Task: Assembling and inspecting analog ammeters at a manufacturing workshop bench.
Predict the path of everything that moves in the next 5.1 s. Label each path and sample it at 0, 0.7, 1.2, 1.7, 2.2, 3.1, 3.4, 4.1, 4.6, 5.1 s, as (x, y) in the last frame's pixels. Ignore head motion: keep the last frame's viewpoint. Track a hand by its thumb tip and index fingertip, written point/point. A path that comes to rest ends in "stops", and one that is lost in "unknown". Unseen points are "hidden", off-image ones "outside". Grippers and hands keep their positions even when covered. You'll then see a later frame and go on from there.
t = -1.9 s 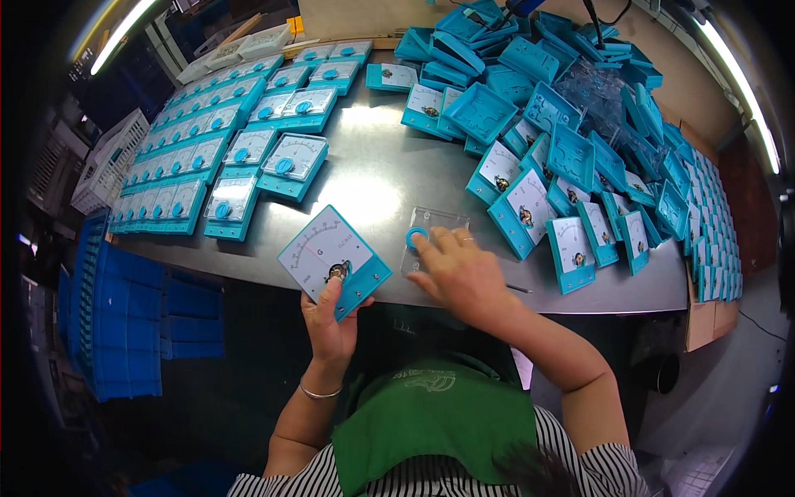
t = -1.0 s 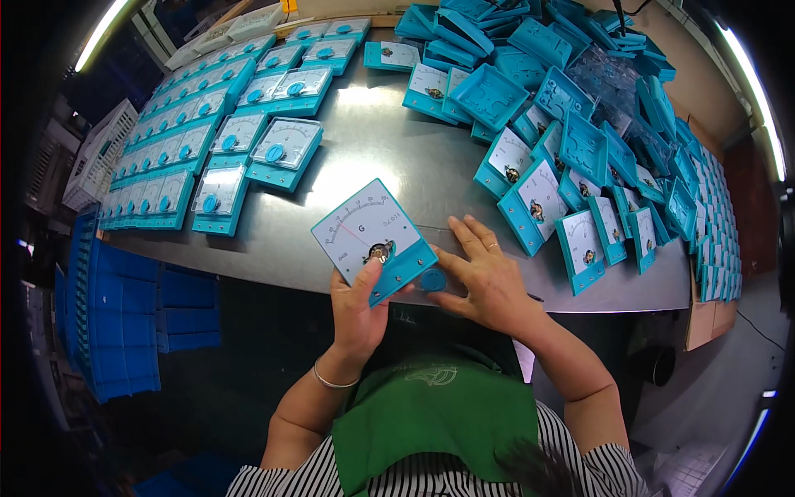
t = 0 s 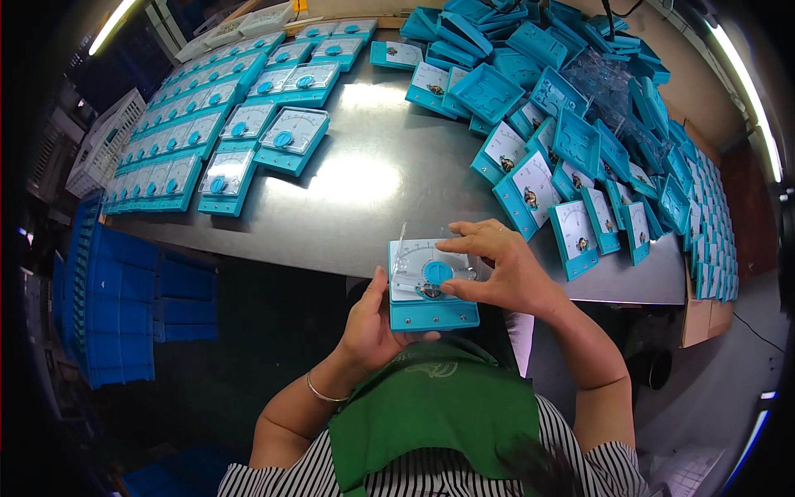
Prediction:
teal ammeter with white dial: (434, 288) (441, 286) (443, 300) (449, 306) (431, 286) (437, 294) (440, 294) (445, 301) (462, 307) (459, 308)
clear cover with blue knob: (434, 262) (440, 263) (445, 286) (449, 297) (431, 279) (438, 287) (440, 286) (447, 291) (464, 298) (461, 299)
left hand: (377, 271)/(424, 270) (383, 269)/(433, 270) (403, 292)/(442, 285) (439, 323)/(439, 295) (425, 310)/(431, 282) (429, 313)/(436, 291) (430, 308)/(436, 292) (427, 320)/(439, 295) (451, 323)/(458, 303) (448, 322)/(456, 303)
right hand: (453, 292)/(446, 244) (456, 298)/(447, 253) (462, 326)/(452, 280) (459, 334)/(457, 289) (456, 320)/(473, 248) (450, 327)/(461, 262) (444, 324)/(466, 262) (451, 329)/(443, 311) (459, 336)/(457, 326) (456, 334)/(454, 322)

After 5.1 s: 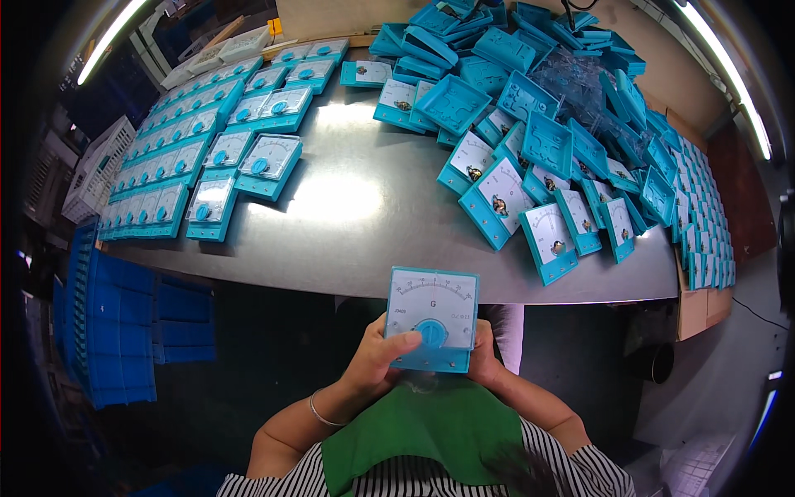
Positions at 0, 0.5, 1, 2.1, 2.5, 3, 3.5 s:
teal ammeter with white dial: (431, 319) (405, 255) (346, 279) (334, 301) (329, 298) (326, 282) (333, 297)
clear cover with blue knob: (432, 311) (400, 260) (315, 276) (320, 304) (316, 303) (313, 282) (320, 285)
teal plastic back case: (452, 103) (452, 103) (454, 98) (350, 302) (342, 301) (345, 282) (370, 297)
left hand: (416, 334)/(429, 315) (392, 296)/(339, 218) (340, 303)/(317, 230) (363, 344)/(318, 258) (361, 344)/(320, 258) (343, 302)/(335, 234) (347, 308)/(360, 237)
right hand: (432, 345)/(428, 334) (417, 303)/(434, 286) (447, 131)/(460, 128) (385, 354)/(381, 273) (379, 357)/(376, 277) (387, 306)/(388, 246) (602, 273)/(587, 283)

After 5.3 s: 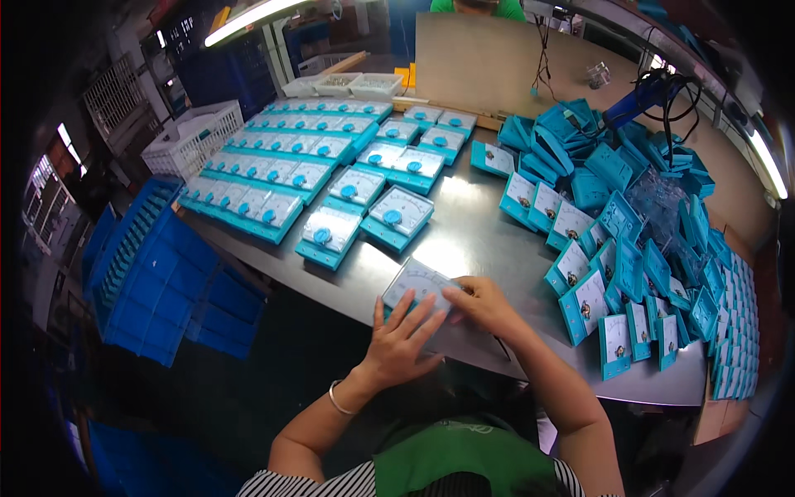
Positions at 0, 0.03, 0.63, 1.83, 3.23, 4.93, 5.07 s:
teal ammeter with white dial: (419, 292) (412, 295) (365, 249) (362, 247) (349, 240) stops
clear cover with blue knob: (420, 287) (414, 290) (368, 243) (365, 242) (353, 234) stops
small dark screwdriver: (503, 348) (504, 348) (469, 240) hidden (441, 209) (564, 385) (560, 381)
teal ammeter with white dial: (493, 159) (493, 159) (493, 159) (493, 159) (493, 159) (504, 377) (504, 378)
assembled ammeter with blue knob: (328, 235) (328, 235) (328, 235) (328, 235) (306, 222) stops
assembled ammeter with blue knob: (397, 217) (397, 217) (397, 217) (397, 217) (374, 195) stops
assembled ammeter with blue knob: (355, 190) (355, 190) (355, 190) (355, 190) (336, 183) stops
assembled ammeter with blue knob: (417, 168) (417, 168) (417, 168) (417, 168) (394, 159) stops
assembled ammeter with blue knob: (379, 159) (379, 159) (379, 159) (379, 159) (359, 152) stops
assembled ammeter with blue knob: (442, 142) (442, 142) (442, 142) (439, 142) (412, 134) stops
assembled ammeter with blue knob: (396, 133) (396, 133) (396, 133) (396, 133) (379, 128) (383, 133) (383, 133)
assembled ammeter with blue knob: (456, 123) (456, 123) (456, 123) (456, 123) (426, 115) stops
assembled ammeter with blue knob: (422, 116) (422, 116) (422, 116) (422, 116) (396, 110) stops
left hand: (434, 351)/(428, 304) (429, 351)/(427, 308) (386, 286)/(381, 245) (415, 308)/(431, 285) (382, 237)/(389, 216) (517, 391)/(518, 376) (511, 402)/(515, 383)
right hand: (429, 317)/(443, 277) (432, 308)/(444, 277) (440, 188)/(449, 187) (448, 153)/(455, 142) (400, 176)/(410, 184) (603, 342)/(595, 332) (594, 322)/(586, 312)

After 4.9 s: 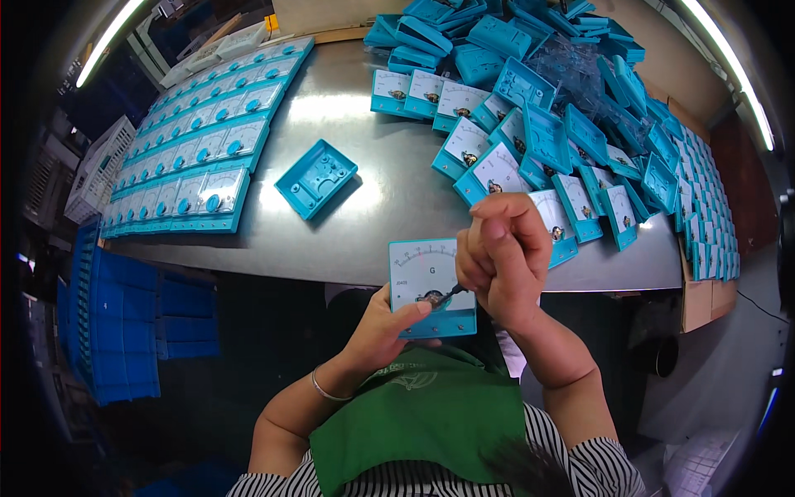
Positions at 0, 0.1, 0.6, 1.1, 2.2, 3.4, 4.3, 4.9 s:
teal ammeter with white dial: (432, 288) (433, 290) (409, 227) (395, 241) (418, 320) (399, 320) (417, 289) (422, 292)
clear cover with blue knob: hidden hidden hidden hidden (388, 226) (398, 254) (398, 263) (400, 268)
left hand: (428, 305)/(433, 286) (430, 319)/(434, 295) (407, 251)/(408, 235) (398, 262)/(399, 243) (395, 337)/(399, 320) (376, 337)/(385, 318) (350, 271)/(397, 267) (351, 273)/(402, 273)
right hand: (501, 223)/(482, 211) (490, 200)/(475, 189) (527, 106)/(521, 97) (566, 92)/(563, 90) (437, 220)/(417, 213) (417, 284)/(399, 243) (420, 298)/(406, 247) (420, 299)/(407, 256)

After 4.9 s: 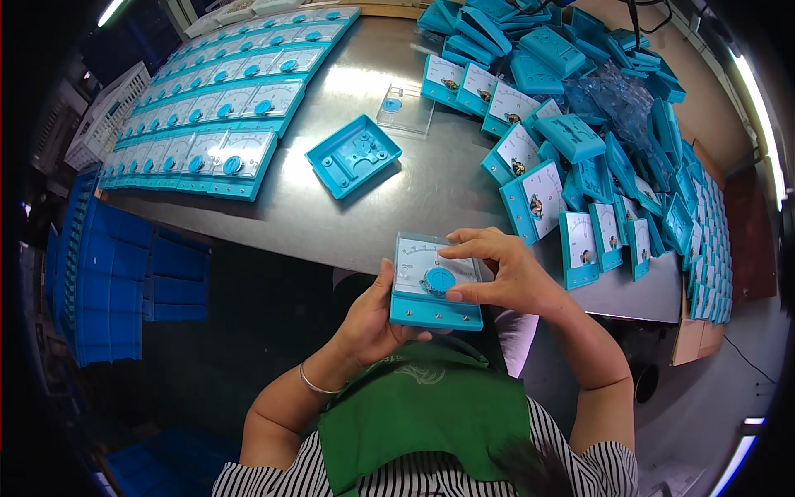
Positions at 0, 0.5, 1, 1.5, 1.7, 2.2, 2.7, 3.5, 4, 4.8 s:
small dark screwdriver: hidden (524, 287) hidden hidden hidden hidden (497, 269) hidden hidden hidden
teal plastic back case: (354, 155) (354, 155) (354, 155) (354, 155) (354, 155) (354, 155) (420, 218) (397, 284) (390, 284) (411, 291)
teal ammeter with white dial: (437, 287) (434, 294) (442, 301) (404, 269) (392, 254) (315, 274) (330, 256) (350, 275) (354, 280) (380, 285)
clear cover with blue knob: (437, 266) (435, 284) (444, 290) (402, 259) (387, 242) (279, 276) (295, 264) (331, 284) (337, 285) (364, 291)
left hand: (382, 263)/(434, 270) (419, 322)/(429, 292) (427, 329)/(436, 306) (394, 304)/(409, 273) (388, 293)/(397, 254) (330, 302)/(278, 223) (354, 297)/(304, 207) (382, 328)/(355, 231) (379, 329)/(358, 238) (393, 341)/(378, 240)
right hand: (455, 301)/(445, 254) (492, 290)/(496, 256) (440, 333)/(434, 320) (446, 288)/(438, 299) (435, 269)/(432, 286) (353, 240)/(356, 217) (447, 195)/(441, 184) (412, 339)/(418, 256) (396, 341)/(408, 263) (415, 349)/(434, 269)

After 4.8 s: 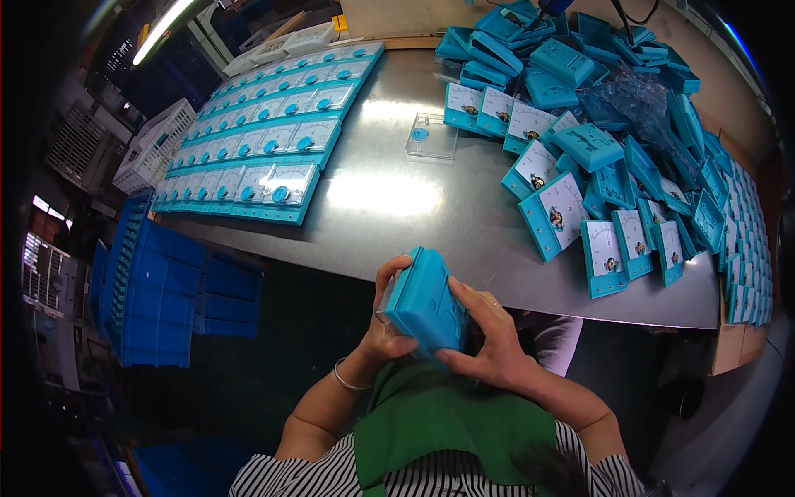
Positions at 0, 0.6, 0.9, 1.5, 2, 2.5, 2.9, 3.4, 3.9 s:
teal plastic back case: (434, 302) (431, 310) (420, 297) (430, 307) (481, 246) (406, 120) (385, 98) stops
teal ammeter with white dial: (402, 294) (404, 299) (386, 297) (399, 292) (465, 256) (396, 110) (385, 83) stops
clear cover with blue knob: (388, 299) (388, 302) (375, 300) (390, 294) (457, 258) (393, 99) (386, 77) stops
teal ammeter with white dial: (463, 107) (463, 107) (463, 107) (463, 107) (463, 107) (463, 107) (463, 107) (423, 141) (471, 290)
left hand: (417, 347)/(406, 257) (411, 354)/(407, 262) (416, 336)/(407, 254) (417, 324)/(425, 248) (476, 308)/(463, 226) (387, 132)/(395, 100) (425, 104)/(423, 89) (405, 144)/(416, 136) (463, 302)/(475, 286)
right hand: (439, 356)/(455, 282) (440, 364)/(458, 291) (424, 343)/(444, 276) (443, 343)/(452, 257) (463, 295)/(483, 235) (475, 225)/(453, 220) (462, 237)/(444, 234) (491, 220)/(471, 208) (561, 221)/(554, 188)

